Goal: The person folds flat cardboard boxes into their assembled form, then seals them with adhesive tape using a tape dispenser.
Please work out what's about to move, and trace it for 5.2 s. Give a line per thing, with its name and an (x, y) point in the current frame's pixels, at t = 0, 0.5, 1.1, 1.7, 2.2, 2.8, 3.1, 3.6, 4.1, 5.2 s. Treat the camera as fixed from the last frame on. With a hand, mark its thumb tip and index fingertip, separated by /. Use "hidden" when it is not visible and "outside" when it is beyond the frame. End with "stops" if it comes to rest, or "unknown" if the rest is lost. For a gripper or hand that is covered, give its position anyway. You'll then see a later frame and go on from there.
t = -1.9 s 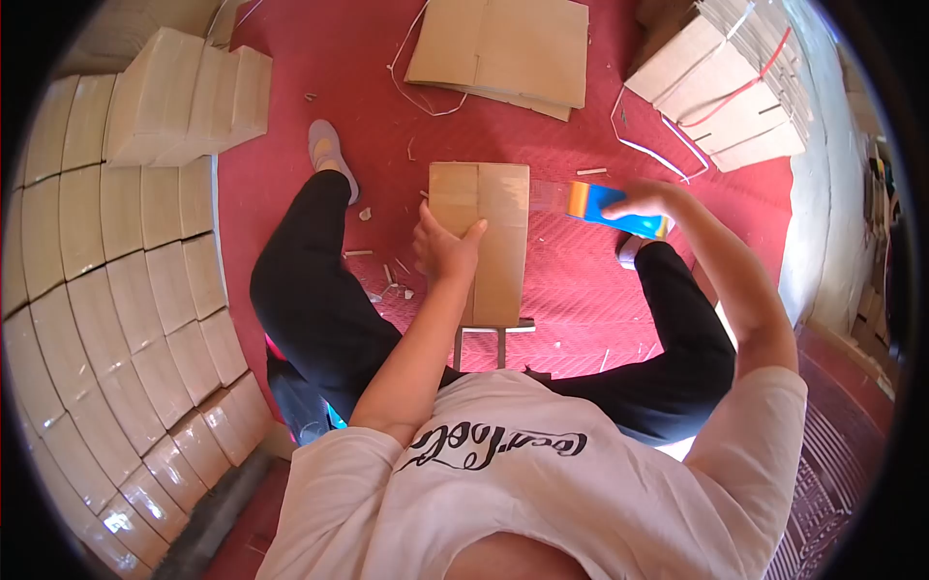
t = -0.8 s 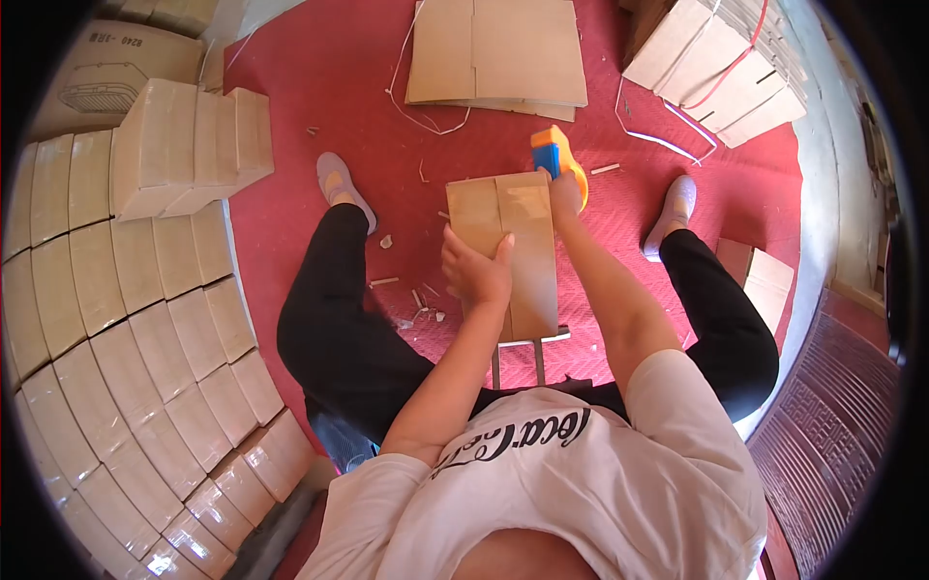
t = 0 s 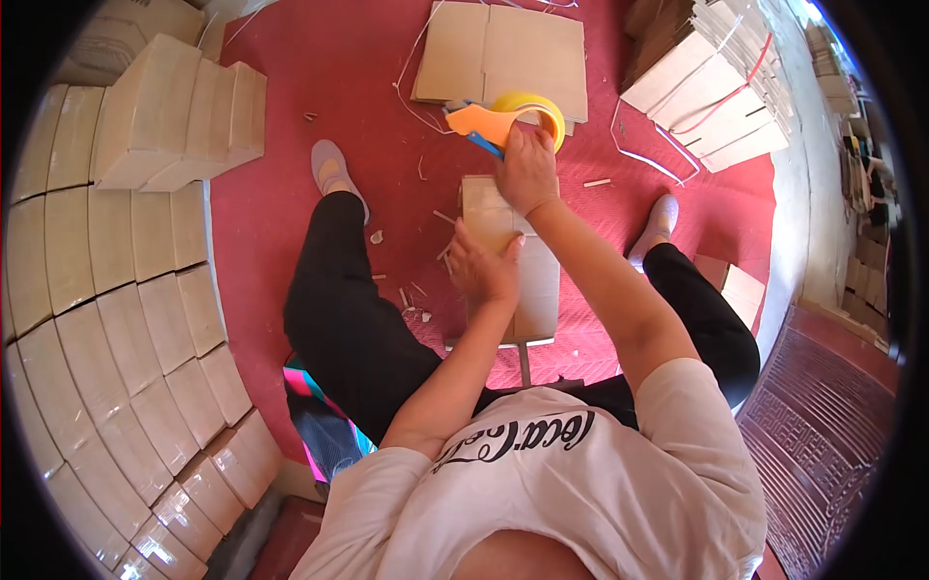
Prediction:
taped cardboard box: (512, 258) (512, 258) (511, 255) (491, 264) (513, 248) (536, 233) stops
blue and orange tape dispenser: (505, 125) (518, 121) (578, 146) (569, 181) (594, 207) (612, 297) (584, 333) (579, 333) (566, 307) (569, 306)
left hand: (517, 238)/(456, 221) (511, 233)/(455, 216) (504, 213)/(457, 192) (438, 207)/(448, 221) (512, 269)/(476, 235) (519, 255)/(508, 238) (534, 293)/(547, 291) (449, 261)/(455, 268) (475, 254)/(476, 258) (475, 220)/(477, 216)
right hand: (497, 154)/(510, 133) (497, 148)/(518, 137) (559, 160)/(579, 166) (551, 193)/(571, 196) (570, 216)/(587, 228) (619, 327)/(613, 297) (592, 361)/(589, 324) (578, 356)/(594, 325) (554, 320)/(581, 301) (551, 318)/(574, 295)

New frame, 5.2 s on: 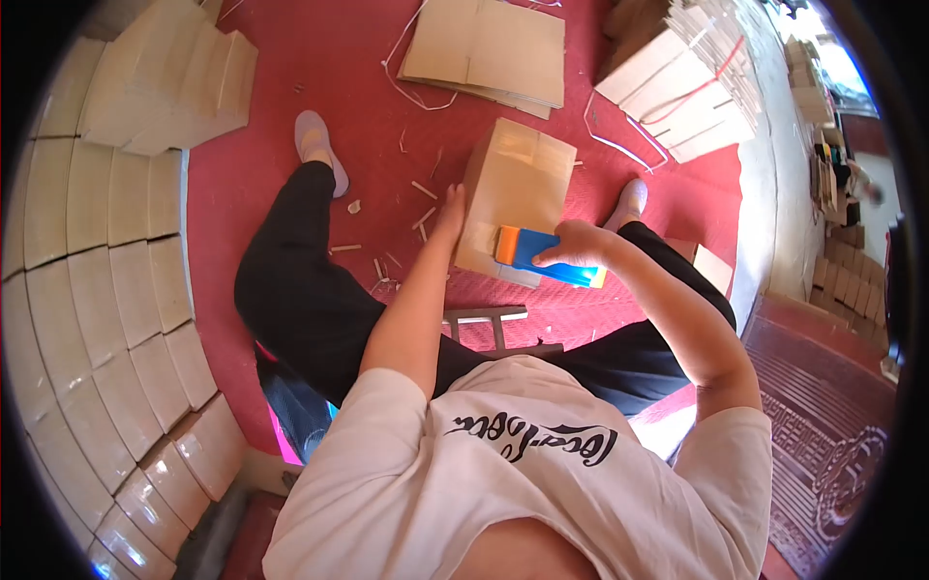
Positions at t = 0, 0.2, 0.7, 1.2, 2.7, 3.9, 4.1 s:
taped cardboard box: (512, 197) (518, 199) (516, 201) (510, 202) (495, 202) (512, 229) (517, 230)
blue and orange tape dispenser: (550, 257) (550, 256) (557, 258) (606, 278) (572, 190) (613, 251) (578, 264)
left hand: (455, 185)/(456, 186) (437, 200)/(426, 200) (538, 276)/(468, 235) (527, 276)/(470, 230) (524, 276)/(468, 226) (486, 205)/(457, 180) (523, 218)/(529, 220)
right hand: (535, 265)/(553, 249) (536, 265)/(551, 246) (539, 268)/(553, 255) (606, 290)/(606, 275) (557, 190)/(571, 199) (620, 278)/(616, 253) (586, 298)/(584, 261)

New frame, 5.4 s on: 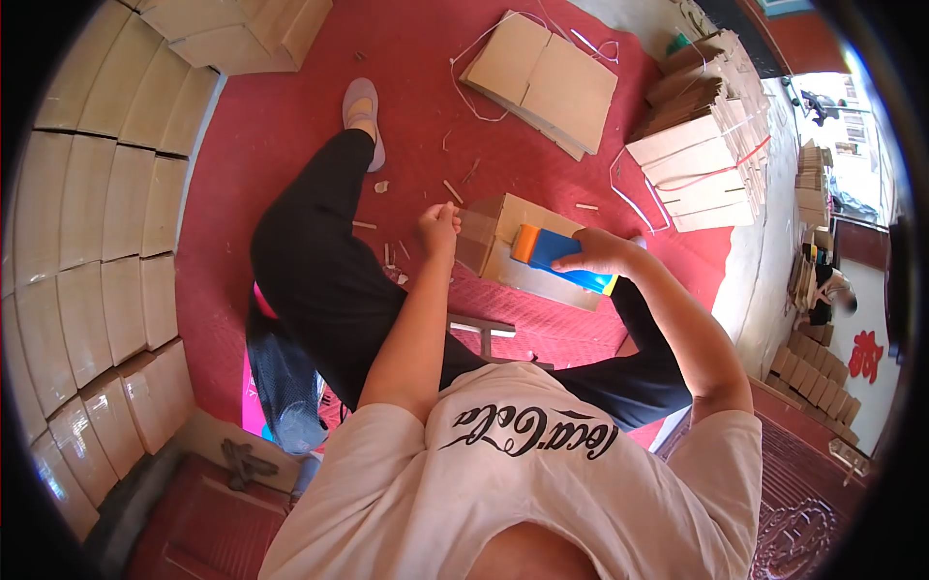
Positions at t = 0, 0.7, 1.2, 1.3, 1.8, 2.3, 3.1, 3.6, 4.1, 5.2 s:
taped cardboard box: (531, 252) (531, 252) (540, 260) (539, 260) (545, 255) (551, 256) (555, 247) (542, 210) (571, 212) hidden
blue and orange tape dispenser: (563, 260) (555, 252) (555, 254) (555, 254) (562, 257) (616, 278) (633, 292) (598, 272) (594, 276) (587, 258)
left hand: (450, 202)/(458, 208) (460, 213)/(451, 217) (479, 189)/(473, 189) (473, 189)/(467, 189) (501, 211)/(490, 196) (501, 210)/(488, 197) (515, 197)/(497, 194) (541, 205)/(546, 167) (572, 230)/(581, 197) unknown
right hand: (553, 272)/(566, 255) (544, 264)/(564, 252) (548, 262)/(570, 252) (547, 263)/(569, 255) (549, 267)/(571, 260) (618, 286)/(622, 276) (637, 301)/(633, 289) (604, 283)/(592, 266) (603, 290)/(592, 275) (575, 260)/(581, 263)

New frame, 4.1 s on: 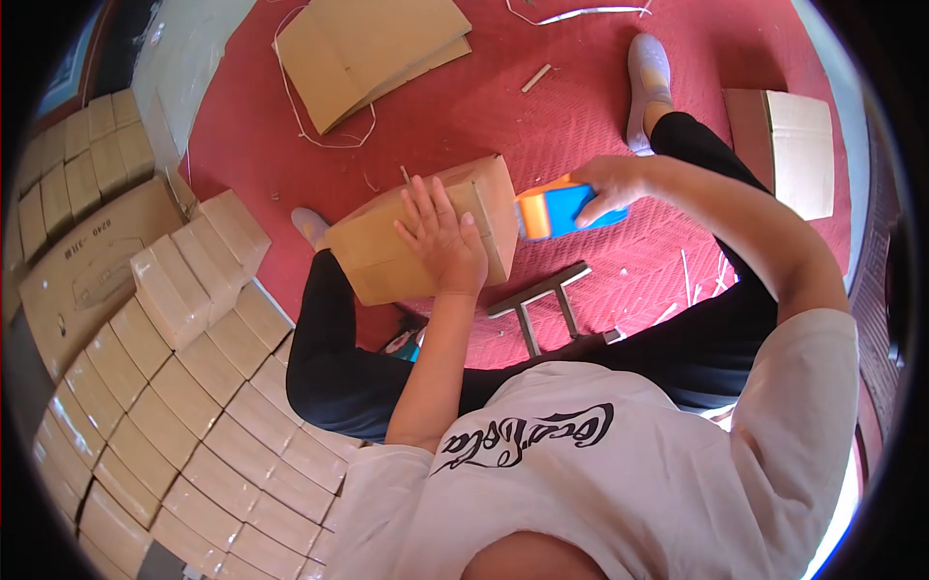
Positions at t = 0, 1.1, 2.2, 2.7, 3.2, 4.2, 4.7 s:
taped cardboard box: (421, 235) hidden (418, 237) (418, 248) (280, 283) (145, 343) (143, 321)
blue and orange tape dispenser: (569, 207) (580, 148) (583, 155) stops
right hand: (583, 228)/(577, 194) (566, 168)/(578, 161) (506, 168)/(514, 170) (535, 150)/(526, 163) (327, 238)/(333, 208) (419, 271)/(415, 254) (414, 264)/(410, 250)

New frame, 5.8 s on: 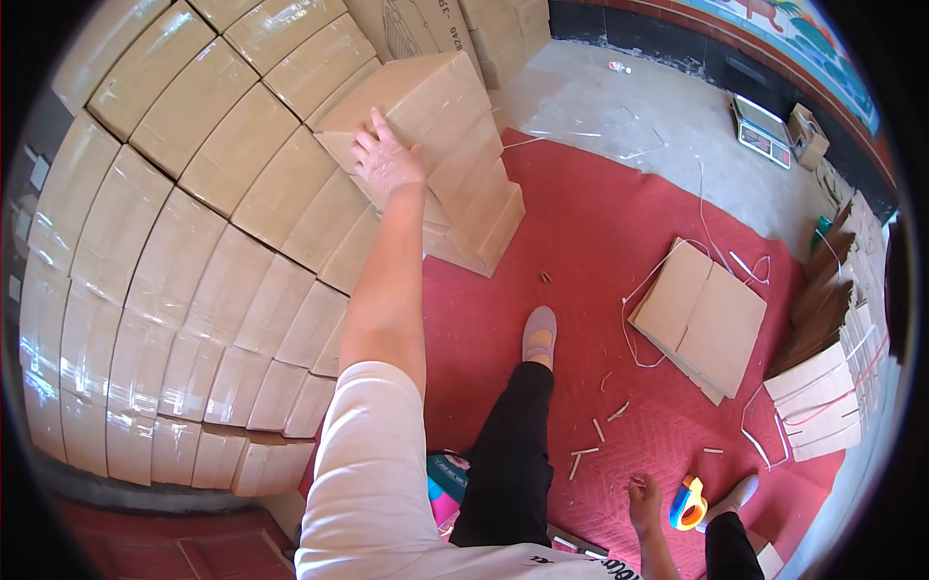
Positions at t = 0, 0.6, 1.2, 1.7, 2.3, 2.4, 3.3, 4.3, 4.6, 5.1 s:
untaped cardboard box: (700, 318) (700, 318) (700, 318) (700, 318) (701, 329) (703, 330) (731, 298) (650, 456) (668, 455) (663, 476)
left hand: (416, 148)/(372, 111) (443, 178)/(396, 135) (565, 368)/(558, 351) (642, 456)/(647, 435) (652, 460)/(657, 434) (651, 463)/(656, 437) (656, 452)/(658, 433) (648, 499)/(640, 465) (617, 483)/(631, 454) (595, 534)/(632, 504)
right hand: (631, 486)/(634, 479) (629, 489)/(632, 482) (639, 504)/(651, 494) (691, 413)/(702, 401) (695, 396)/(698, 385) (691, 409)/(694, 397) (751, 364)/(756, 368) (664, 489)/(660, 474) (717, 481)/(742, 461) (724, 464)/(734, 437)

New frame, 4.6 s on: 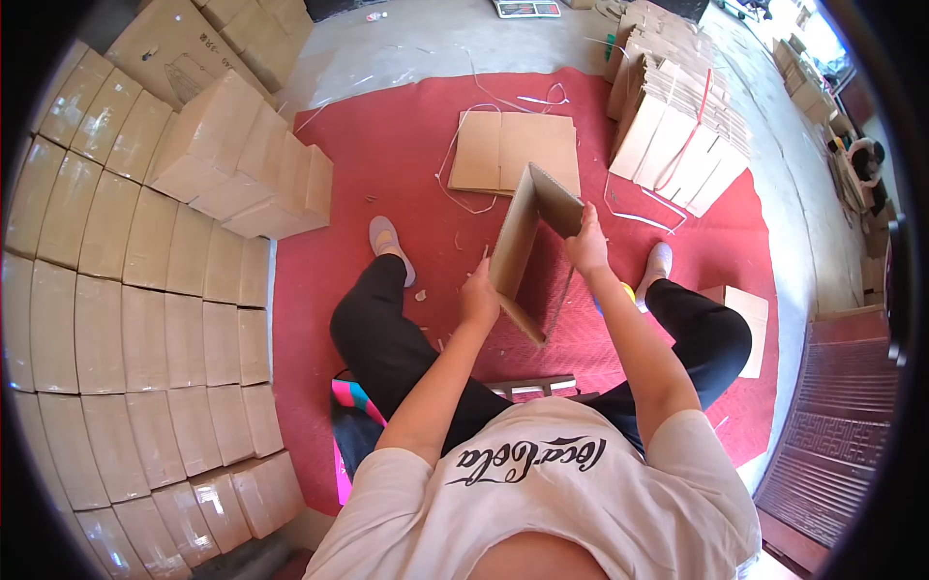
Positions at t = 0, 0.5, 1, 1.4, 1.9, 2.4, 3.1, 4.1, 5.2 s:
untaped cardboard box: (534, 252) (540, 266) (538, 271) (526, 273) (526, 284) (523, 282) (516, 278) (514, 283) (521, 285)
left hand: (485, 283)/(477, 254) (490, 327)/(496, 281) (499, 221)/(478, 182) (489, 223)/(488, 192) (501, 245)/(499, 237) (522, 277)/(511, 234) (503, 309)/(508, 246) (516, 234)/(526, 228) (530, 262)/(510, 234)
right hand: (577, 232)/(588, 206) (574, 218)/(562, 193) (564, 224)/(555, 207) (558, 209)/(550, 195) (544, 246)/(547, 237) (540, 311)/(541, 307) (538, 276)/(556, 239) (537, 290)/(544, 246) (528, 289)/(534, 256)

